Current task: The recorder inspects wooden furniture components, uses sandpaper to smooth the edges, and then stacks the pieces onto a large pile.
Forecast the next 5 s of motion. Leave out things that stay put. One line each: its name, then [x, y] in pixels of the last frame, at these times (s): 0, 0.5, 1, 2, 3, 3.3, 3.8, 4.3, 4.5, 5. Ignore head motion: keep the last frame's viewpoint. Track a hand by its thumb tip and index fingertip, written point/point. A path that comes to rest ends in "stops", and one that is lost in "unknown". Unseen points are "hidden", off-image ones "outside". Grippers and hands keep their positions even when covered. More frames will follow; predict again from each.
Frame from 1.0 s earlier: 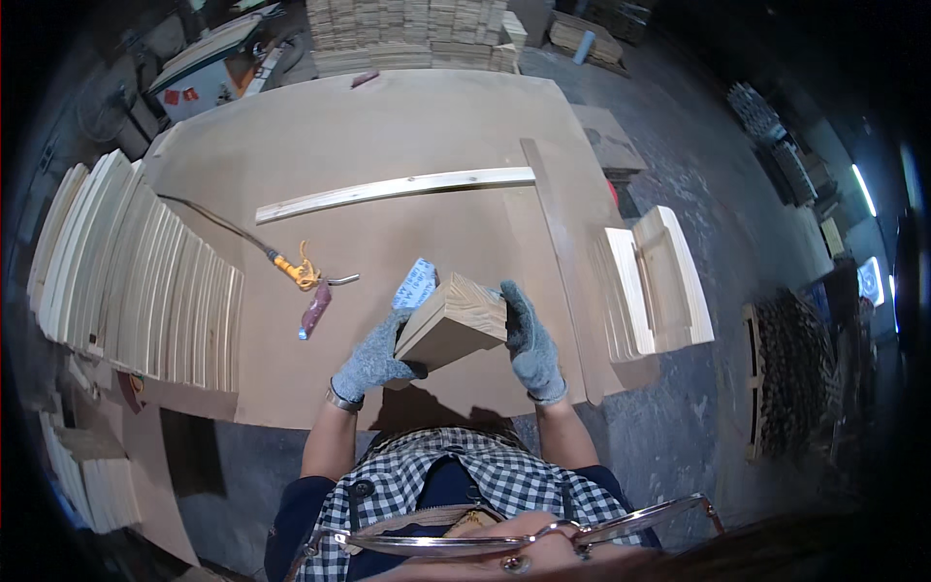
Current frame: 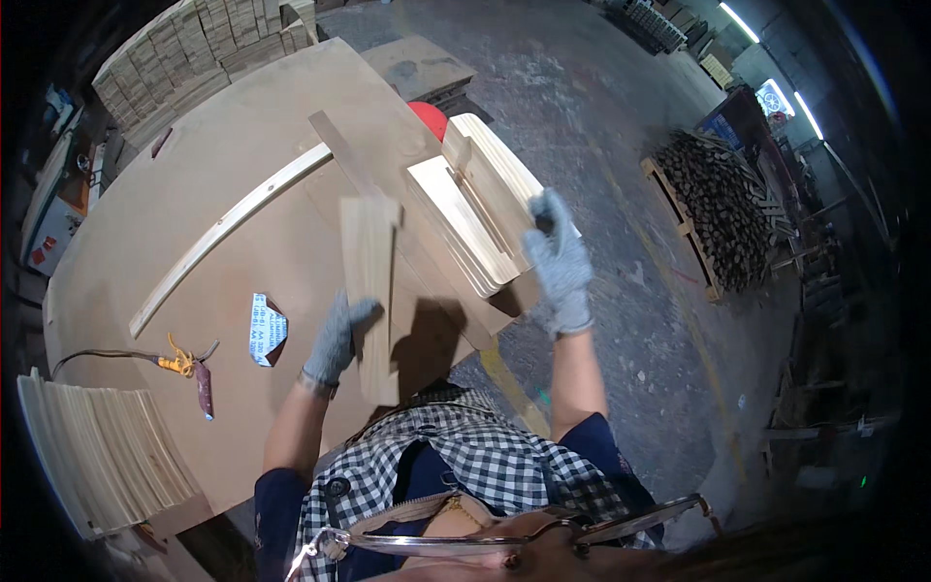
small bundle of tapered wooden boards: [372, 295] [451, 216] [455, 218] [454, 223] [462, 228] [466, 225] [461, 219] stops
left hand: [384, 320]/[377, 292] [447, 198]/[454, 197] [441, 199]/[444, 208] [441, 224]/[455, 215] [417, 162]/[402, 151] [419, 159]/[399, 150] [489, 150]/[455, 151] [502, 169]/[464, 164] [504, 171]/[466, 164] [501, 186]/[463, 173]
right hand: [517, 240]/[545, 198] [524, 210]/[531, 195] [520, 213]/[520, 205] [531, 191]/[497, 207] [502, 129]/[467, 148] [501, 131]/[464, 151] [509, 149]/[473, 164] [511, 151]/[475, 162] [512, 149]/[476, 160] [521, 153]/[482, 163]

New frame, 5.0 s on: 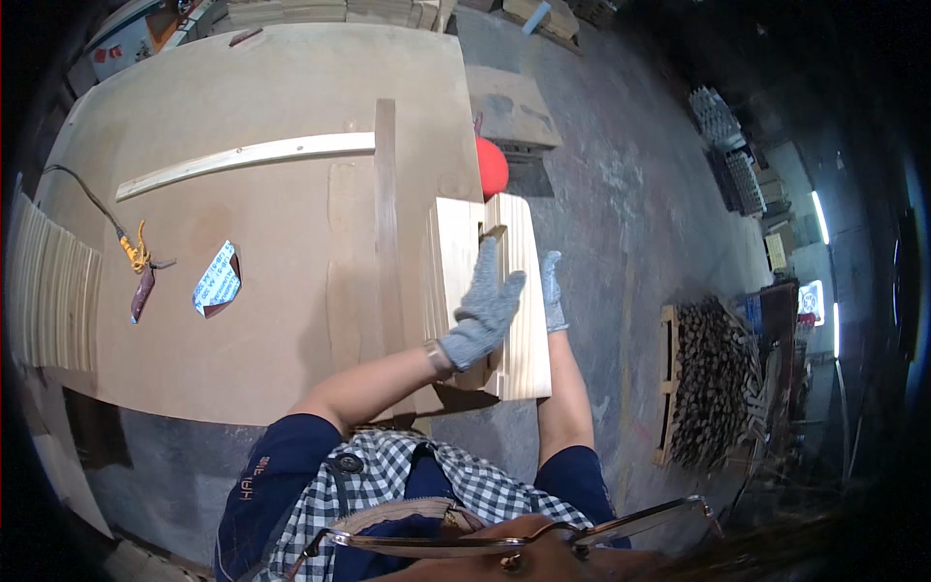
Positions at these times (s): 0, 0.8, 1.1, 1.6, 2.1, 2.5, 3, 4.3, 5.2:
blue-backed folded sandpaper: [217, 279] [217, 279] [217, 279] [217, 279] [217, 279] [217, 279] [217, 279] [230, 278] [146, 256]
yellow air blow gun: [137, 253] [137, 253] [137, 253] [137, 253] [137, 253] [137, 253] [137, 253] [146, 254] [125, 226]
left hand: [513, 275]/[483, 240] [473, 417]/[482, 385] [475, 419]/[487, 388] [478, 418]/[487, 385] [442, 411]/[454, 390] [392, 377]/[393, 366] [348, 379]/[351, 362] [169, 271]/[171, 261] [143, 327]/[130, 307]
right hand: [553, 248]/[510, 236] [573, 391]/[552, 356] [568, 387]/[540, 356] [562, 388]/[539, 355] [572, 393]/[552, 360] [532, 382]/[518, 365] [409, 360]/[389, 362] [265, 261]/[276, 245] [164, 235]/[174, 230]

